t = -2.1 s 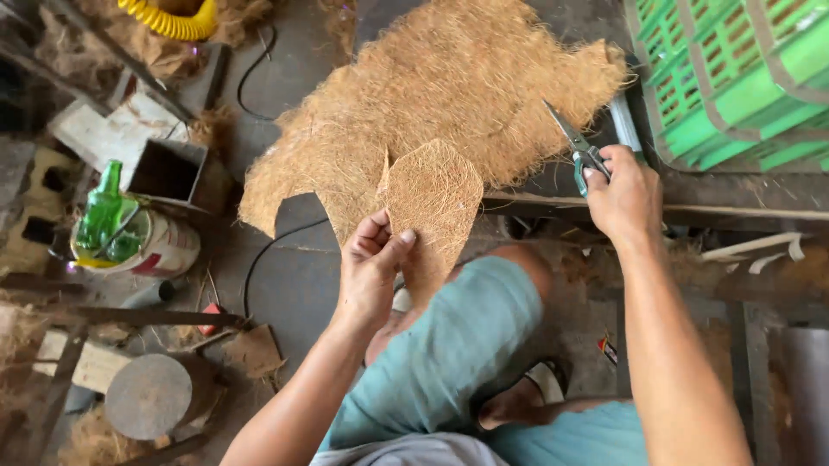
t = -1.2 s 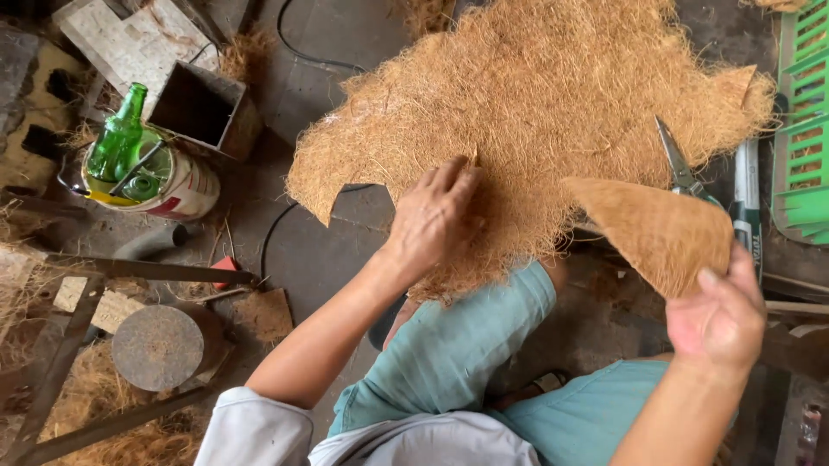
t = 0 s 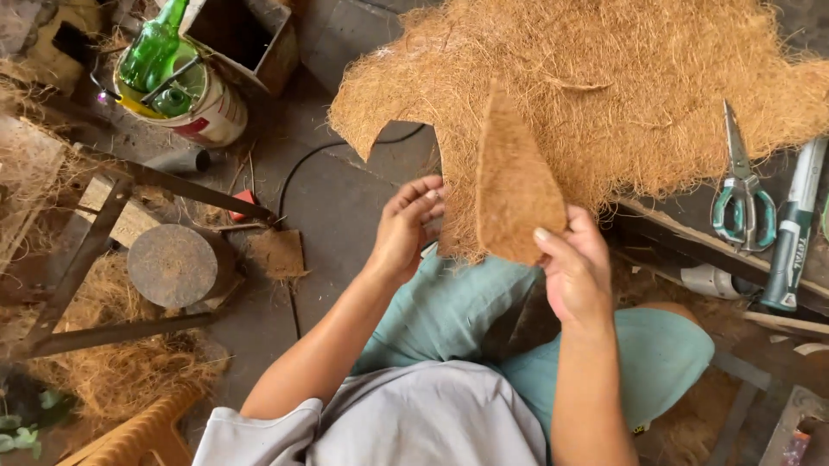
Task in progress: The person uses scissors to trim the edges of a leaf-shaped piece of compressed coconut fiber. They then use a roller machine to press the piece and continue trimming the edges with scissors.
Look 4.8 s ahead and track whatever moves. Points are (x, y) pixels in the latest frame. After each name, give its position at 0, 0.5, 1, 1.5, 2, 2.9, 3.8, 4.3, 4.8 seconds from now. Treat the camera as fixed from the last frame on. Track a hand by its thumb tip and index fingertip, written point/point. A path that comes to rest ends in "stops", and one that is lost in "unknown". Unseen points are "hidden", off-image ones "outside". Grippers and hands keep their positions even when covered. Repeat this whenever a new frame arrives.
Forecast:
leaf-shaped coconut fiber piece: (516, 188) (499, 179) (484, 184) (487, 193) (481, 185) (482, 184) (496, 168) (484, 182) (485, 188)
large coconut fiber sheet: (589, 91) (580, 87) (576, 87) (576, 92) (574, 103) stops
left hand: (434, 195)/(435, 182) (437, 199)/(448, 187) (445, 198)/(453, 184) (453, 199)/(457, 184) (461, 202)/(463, 189) (459, 201)/(467, 192) (482, 250)/(472, 216) (481, 255)/(473, 217) (462, 214)/(454, 202)
right hand: (540, 233)/(551, 204) (528, 217)/(539, 177) (503, 223)/(518, 184) (511, 230)/(526, 187) (508, 216)/(526, 184) (519, 212)/(529, 191) (538, 186)/(546, 174) (518, 208)/(531, 193) (520, 212)/(530, 197)

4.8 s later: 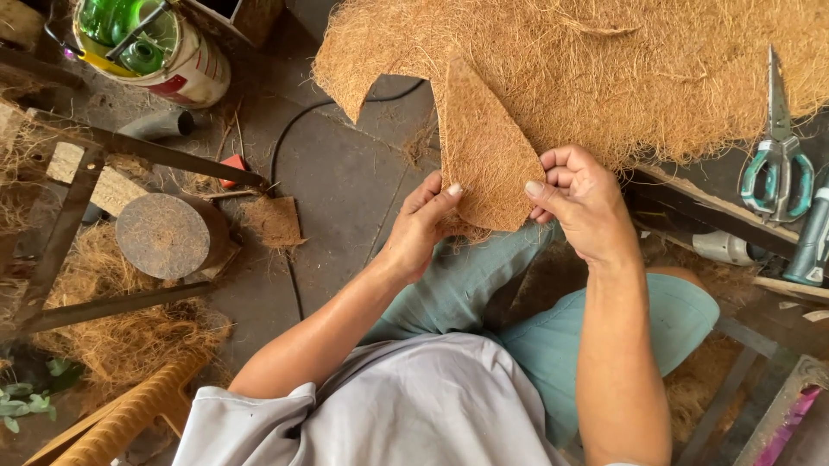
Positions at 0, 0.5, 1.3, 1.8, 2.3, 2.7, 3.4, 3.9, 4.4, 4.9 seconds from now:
green-handled scissors: (779, 140) (779, 140) (779, 140) (779, 140) (779, 140) (779, 140) (764, 141) (763, 147) (613, 229) (505, 264)
leaf-shaped coconut fiber piece: (488, 155) (486, 156) (485, 154) (495, 130) (502, 119) (493, 113) (464, 81) (461, 83) stops
large coconut fiber sheet: (592, 60) (595, 58) (596, 60) (605, 60) (646, 59) (651, 3) outside (599, 0) (598, 17) (602, 33)
left hand: (462, 186)/(454, 170) (453, 179)/(466, 190) (481, 173)/(478, 178) (478, 142)/(467, 127) (483, 139)/(477, 114) (484, 130)/(477, 107) (447, 93)/(436, 77) (443, 146)/(432, 118) (467, 162)/(435, 169) (432, 135)/(385, 106)
right hand: (527, 183)/(539, 165) (523, 183)/(536, 166) (556, 193)/(570, 188) (768, 169)/(781, 156) (734, 71)/(758, 29) outside (750, 170)/(780, 150) (758, 184)/(792, 160) (596, 276)/(602, 234) (504, 295)/(497, 262)

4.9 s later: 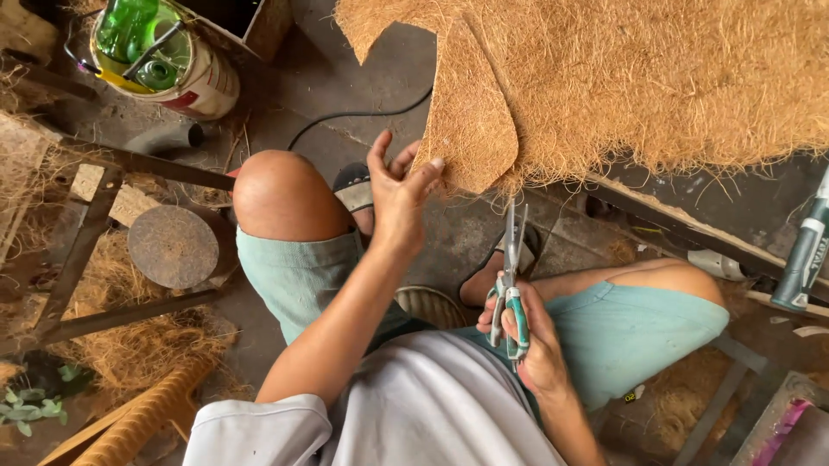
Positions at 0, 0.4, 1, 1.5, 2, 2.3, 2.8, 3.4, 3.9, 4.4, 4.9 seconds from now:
green-handled scissors: (508, 281) (508, 287) (530, 289) (534, 289) (538, 285) (538, 282) (549, 282) (559, 278) (562, 269) (561, 261) (563, 258)
leaf-shaped coconut fiber piece: (471, 116) (489, 147) (530, 189) (533, 192) (534, 196) (527, 196) (523, 198) (500, 200) (493, 199) (486, 201) (484, 202)
large coconut fiber sheet: (602, 71) (599, 83) (564, 109) (567, 114) (562, 112) (557, 112) (557, 114) (554, 122) (559, 119) (558, 116) (562, 96)
left hand: (440, 162)/(394, 130) (483, 195)/(464, 175) (529, 230)/(521, 223) (538, 232)/(527, 230) (549, 229)/(533, 223) (545, 227)/(529, 224) (539, 226)/(524, 226) (517, 232)/(503, 228) (509, 237)/(495, 233) (499, 239)/(490, 231) (484, 193)/(473, 178)
right hand: (506, 312)/(500, 279) (505, 318)/(499, 290) (521, 312)/(525, 290) (523, 310)/(530, 290) (526, 304)/(531, 285) (526, 303)/(532, 284) (546, 315)/(548, 290) (569, 312)/(557, 281) (585, 300)/(566, 270) (576, 290)/(564, 261) (577, 292)/(566, 258)

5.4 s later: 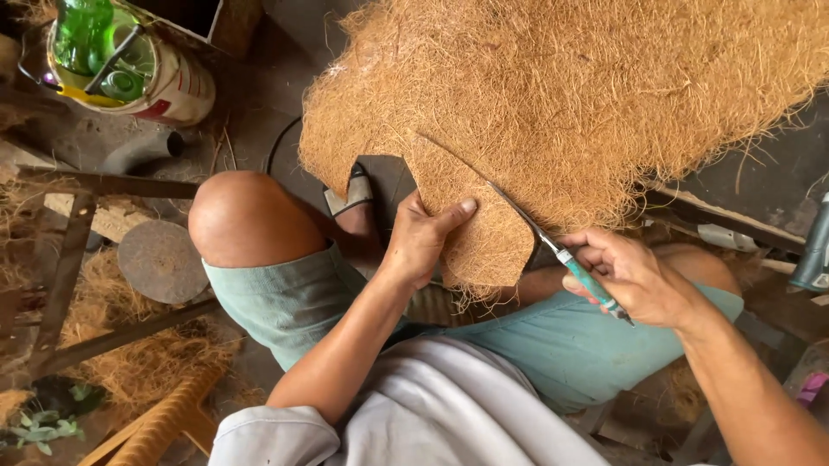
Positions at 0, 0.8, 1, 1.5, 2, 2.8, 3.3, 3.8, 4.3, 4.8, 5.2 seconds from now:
green-handled scissors: (557, 250) (549, 239) (550, 239) (539, 231) (543, 232) (532, 219) (517, 210) (520, 210) (511, 199) (503, 192) (498, 190)
large coconut fiber sheet: (551, 93) (543, 84) (542, 83) (538, 81) (531, 79) (519, 73) (510, 67) (502, 63) (494, 61) stops
left hand: (473, 206)/(467, 194) (471, 209)/(467, 196) (466, 205)/(465, 195) (449, 186)/(445, 175) (449, 186)/(446, 175) (448, 184)/(446, 180) (444, 182)/(442, 178) (418, 167)/(393, 197) (421, 166)/(399, 199) (423, 166)/(403, 200) (427, 168)/(409, 200)
right hand: (569, 286)/(558, 253) (564, 276)/(552, 244) (563, 276)/(553, 244) (556, 270)/(543, 240) (557, 271)/(547, 242) (549, 260)/(539, 230) (532, 246)/(520, 219) (536, 251)/(527, 219) (527, 237)/(517, 211) (515, 226)/(509, 204) (509, 224)/(504, 201)

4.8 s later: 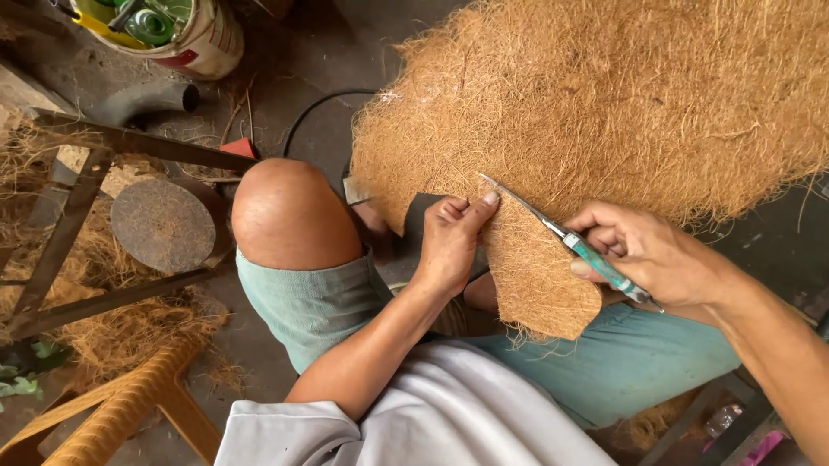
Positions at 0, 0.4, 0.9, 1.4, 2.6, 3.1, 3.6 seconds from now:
green-handled scissors: (566, 236) (561, 232) (585, 256) (651, 271) (499, 311) (498, 302) (498, 299)
leaf-shaped coconut fiber piece: (540, 269) (540, 270) (540, 280) (539, 275) (552, 273) (556, 266) (557, 263)
large coconut fiber sheet: (602, 110) (602, 110) (620, 122) (656, 139) (611, 153) (614, 148) (617, 148)
left hand: (495, 196)/(468, 227) (498, 199)/(474, 228) (501, 198)/(465, 227) (508, 199)/(477, 222) (531, 263)/(505, 255) (534, 254)/(516, 244) (534, 256)/(521, 246)
right hand: (576, 274)/(568, 247) (570, 271)/(562, 243) (601, 294)/(575, 259) (648, 323)/(637, 268) (500, 330)/(482, 313) (493, 320)/(481, 303) (490, 317)/(489, 308)

